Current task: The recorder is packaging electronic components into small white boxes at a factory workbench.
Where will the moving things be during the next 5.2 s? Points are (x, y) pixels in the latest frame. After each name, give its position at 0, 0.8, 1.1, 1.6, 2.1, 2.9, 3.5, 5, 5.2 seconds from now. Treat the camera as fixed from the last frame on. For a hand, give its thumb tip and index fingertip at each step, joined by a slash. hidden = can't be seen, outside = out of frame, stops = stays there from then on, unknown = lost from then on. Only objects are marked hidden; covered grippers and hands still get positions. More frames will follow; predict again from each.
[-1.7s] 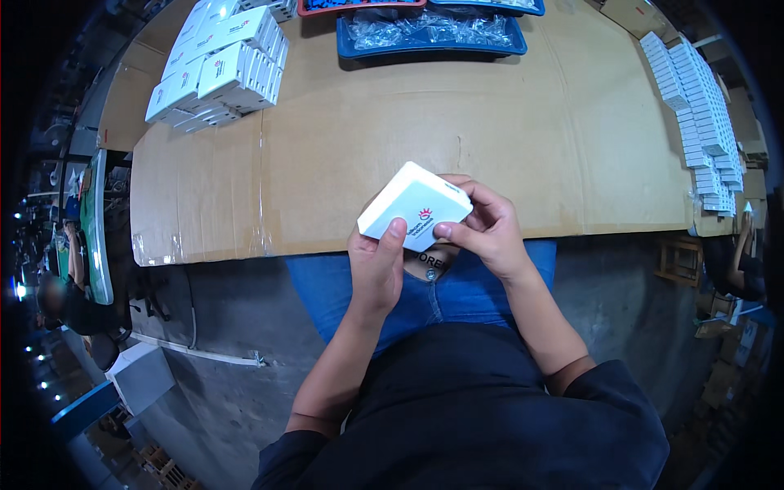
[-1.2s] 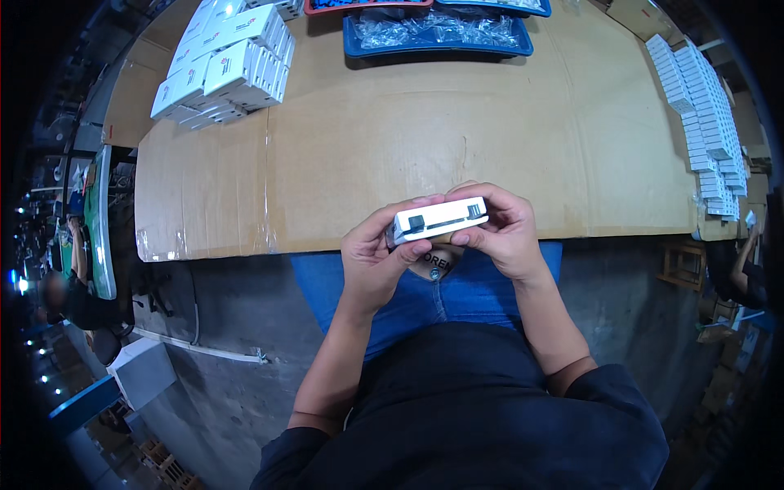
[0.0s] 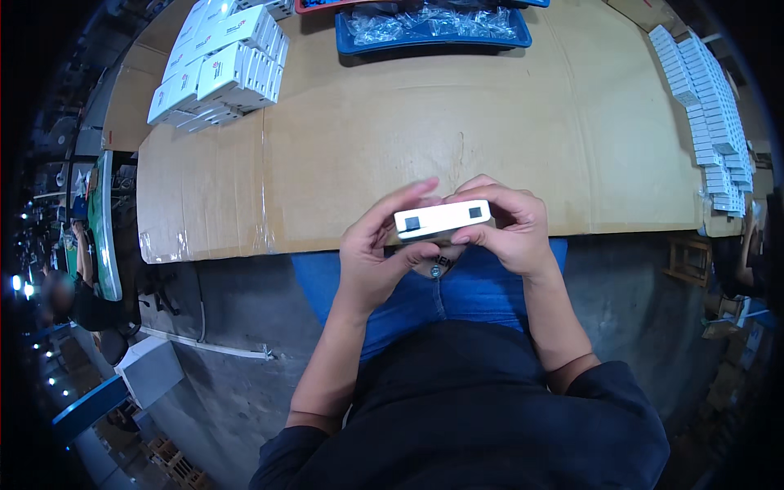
white square plastic box with red logo: (442, 220) (432, 226) (430, 220) (424, 213) (424, 219) (411, 191) (514, 138) (725, 181) (729, 174)
left hand: (438, 240)/(426, 197) (436, 240)/(430, 213) (433, 237)/(427, 211) (422, 224)/(419, 203) (404, 204)/(430, 201) (384, 189)/(404, 184) (391, 197)/(394, 176) (466, 191)/(467, 176) (460, 193)/(461, 177)
right hand: (454, 239)/(453, 201) (443, 239)/(441, 207) (436, 232)/(438, 208) (439, 221)/(438, 198) (446, 215)/(432, 175) (423, 209)/(439, 162) (555, 140)/(497, 118) (735, 190)/(733, 187) (734, 175)/(731, 175)

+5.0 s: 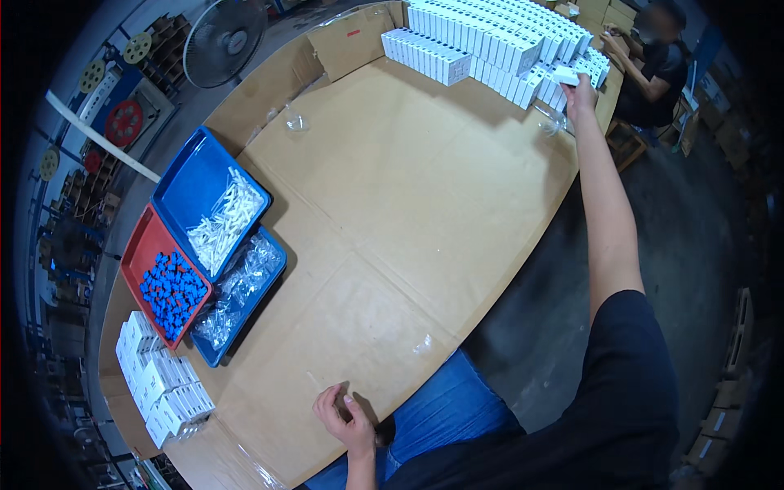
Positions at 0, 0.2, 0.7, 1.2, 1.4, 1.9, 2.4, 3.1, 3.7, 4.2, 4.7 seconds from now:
white square plastic box with red logo: (568, 77) (565, 64) (549, 53) (553, 51) hidden hidden hidden hidden hidden hidden hidden
left hand: (350, 396)/(342, 386) (349, 398)/(341, 389) (348, 398)/(341, 390) (353, 398)/(346, 389) (350, 399)/(343, 390) (342, 393)/(336, 386) (252, 418)/(246, 416) (261, 418)/(247, 414) stops
right hand: (583, 69)/(579, 69) (569, 57)/(568, 61) (550, 43)/(554, 45) (556, 51)/(564, 48) (530, 66)/(534, 56) (404, 305)/(399, 300) (291, 375)/(288, 368) (119, 330)/(119, 323) (130, 338)/(135, 319) (131, 337)/(135, 315) (122, 337)/(124, 318)

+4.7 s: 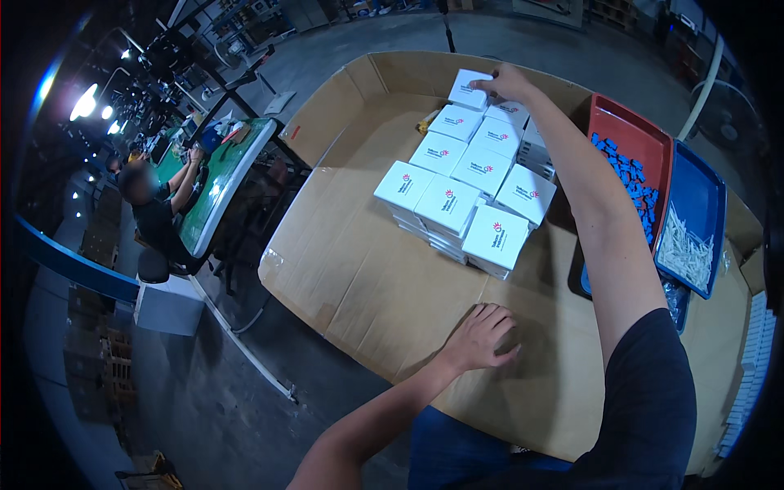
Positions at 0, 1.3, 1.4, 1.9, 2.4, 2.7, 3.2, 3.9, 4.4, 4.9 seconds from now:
white square plastic box with red logo: (472, 89) (667, 398) (664, 404) (577, 451) (564, 456) (565, 446) (567, 443) (556, 439) (557, 445) (559, 450)
left hand: (515, 346)/(514, 326) (504, 327)/(504, 314) (502, 325)/(502, 314) (570, 413)/(585, 415) (559, 425)/(574, 422) (560, 417)/(572, 412) (561, 417)/(569, 410) (554, 420)/(552, 386) (551, 429)/(554, 394) (555, 443)/(556, 400)
right hand: (472, 85)/(491, 82) (662, 370)/(672, 349) (668, 377)/(665, 358) (579, 426)/(587, 403) (544, 463)/(570, 422) (549, 455)/(574, 412) (561, 459)/(574, 417) (547, 442)/(559, 416) (548, 446)/(560, 424) (550, 450)/(564, 430)

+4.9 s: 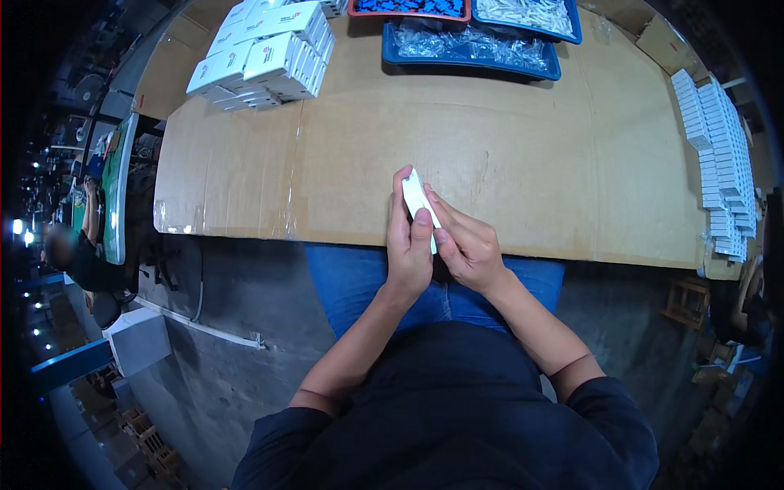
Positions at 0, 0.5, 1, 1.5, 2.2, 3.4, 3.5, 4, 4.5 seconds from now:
white square plastic box with red logo: (420, 208) (417, 205) (427, 209) (416, 216) (414, 222) (456, 226) (456, 227) (426, 197) (425, 194)
left hand: (419, 209)/(409, 171) (422, 207)/(406, 166) (447, 226)/(410, 167) (416, 243)/(407, 181) (400, 248)/(404, 184) (426, 199)/(467, 200) (424, 199)/(466, 200) (422, 191)/(435, 180) (426, 187)/(429, 174)
right hand: (435, 231)/(430, 194) (437, 226)/(430, 192) (432, 222)/(426, 192) (423, 231)/(420, 196) (425, 234)/(417, 200) (443, 266)/(450, 198) (445, 267)/(449, 199) (466, 206)/(452, 173) (446, 222)/(442, 188)

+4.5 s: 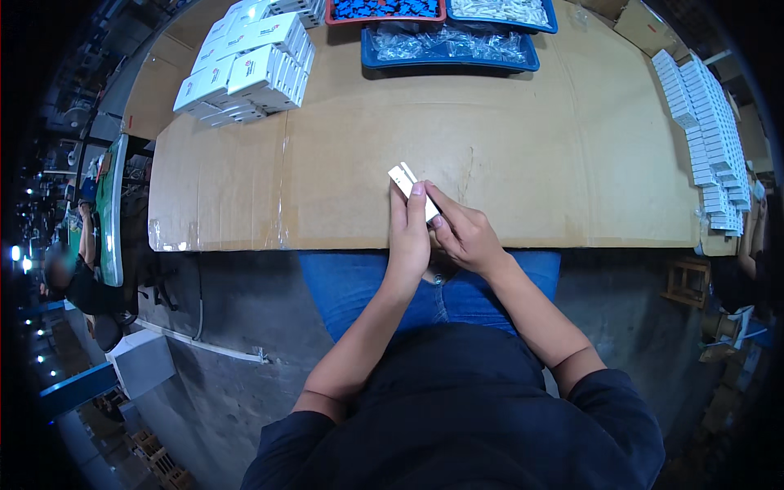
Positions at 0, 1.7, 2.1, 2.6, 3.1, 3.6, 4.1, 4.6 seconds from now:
white square plastic box with red logo: (414, 192) (426, 205) (418, 205) (421, 208) (422, 205) (409, 221) (408, 223) (417, 216)
left hand: (415, 185)/(418, 173) (434, 235)/(404, 161) (413, 195)/(407, 163) (415, 206)/(411, 169) (438, 226)/(405, 160) (403, 238)/(399, 182) (399, 243)/(396, 180) (389, 196)/(423, 181)
right hand: (437, 218)/(431, 185) (436, 208)/(426, 190) (425, 226)/(428, 187) (433, 227)/(431, 189) (432, 204)/(418, 191) (414, 229)/(412, 194) (420, 229)/(412, 196) (421, 256)/(423, 184)

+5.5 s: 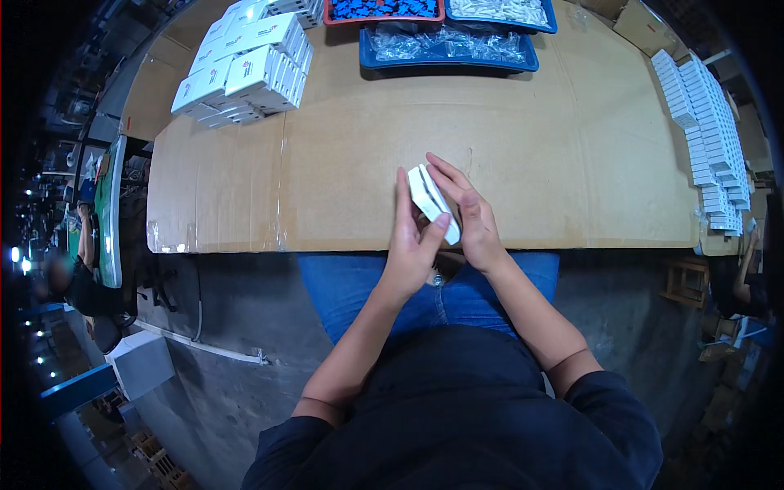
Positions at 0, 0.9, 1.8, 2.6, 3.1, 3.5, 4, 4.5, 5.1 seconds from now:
white square plastic box with red logo: (432, 205) (411, 202) (418, 190) (417, 193) (413, 198) (417, 203) (400, 230) (393, 224) (427, 222)
left hand: (431, 209)/(410, 174) (408, 197)/(418, 186) (426, 221)/(400, 159) (412, 194)/(406, 157) (406, 199)/(398, 158) (435, 227)/(394, 159) (395, 256)/(394, 187) (405, 259)/(371, 183) (391, 194)/(438, 189)
right hand: (462, 194)/(431, 168) (432, 226)/(427, 191) (449, 193)/(436, 180) (427, 222)/(426, 180) (426, 221)/(423, 179) (424, 201)/(410, 192) (408, 238)/(409, 199) (405, 230)/(399, 197) (418, 260)/(419, 193)

